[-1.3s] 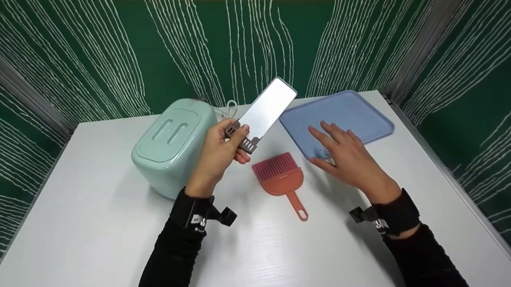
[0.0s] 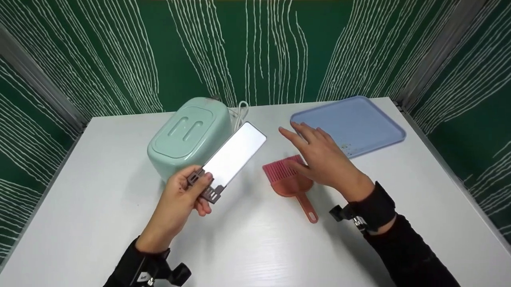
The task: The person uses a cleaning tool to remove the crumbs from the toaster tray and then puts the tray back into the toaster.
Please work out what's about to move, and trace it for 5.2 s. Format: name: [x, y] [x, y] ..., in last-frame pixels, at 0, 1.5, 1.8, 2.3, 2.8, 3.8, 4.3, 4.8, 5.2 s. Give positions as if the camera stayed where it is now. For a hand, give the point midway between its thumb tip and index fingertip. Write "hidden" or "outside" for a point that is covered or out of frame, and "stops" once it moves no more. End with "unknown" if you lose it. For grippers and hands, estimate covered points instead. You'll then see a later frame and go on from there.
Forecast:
metal toaster crumb tray with gray handle: [229, 160] [121, 163] [119, 172] [118, 199] [135, 216] [154, 218] [163, 212] [168, 207] [171, 205]
left hand: [223, 175] [112, 181] [112, 189] [113, 214] [129, 229] [151, 231] [162, 223] [171, 215] [174, 207]
right hand: [295, 145] [196, 149] stops

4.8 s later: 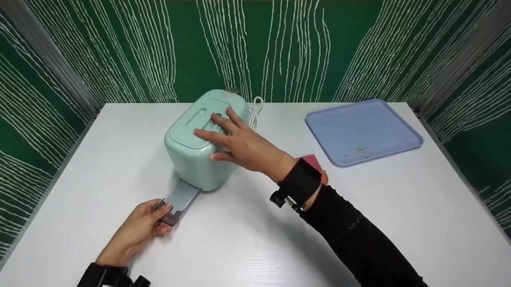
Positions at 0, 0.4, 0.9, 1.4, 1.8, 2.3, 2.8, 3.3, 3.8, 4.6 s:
metal toaster crumb tray with gray handle: [181, 198] [183, 196] [185, 194] [188, 191] [189, 189] [190, 188] [190, 186] [190, 186] [191, 185] hidden
left hand: [184, 206] [186, 198] [190, 195] [192, 191] [197, 191] [199, 190] stops

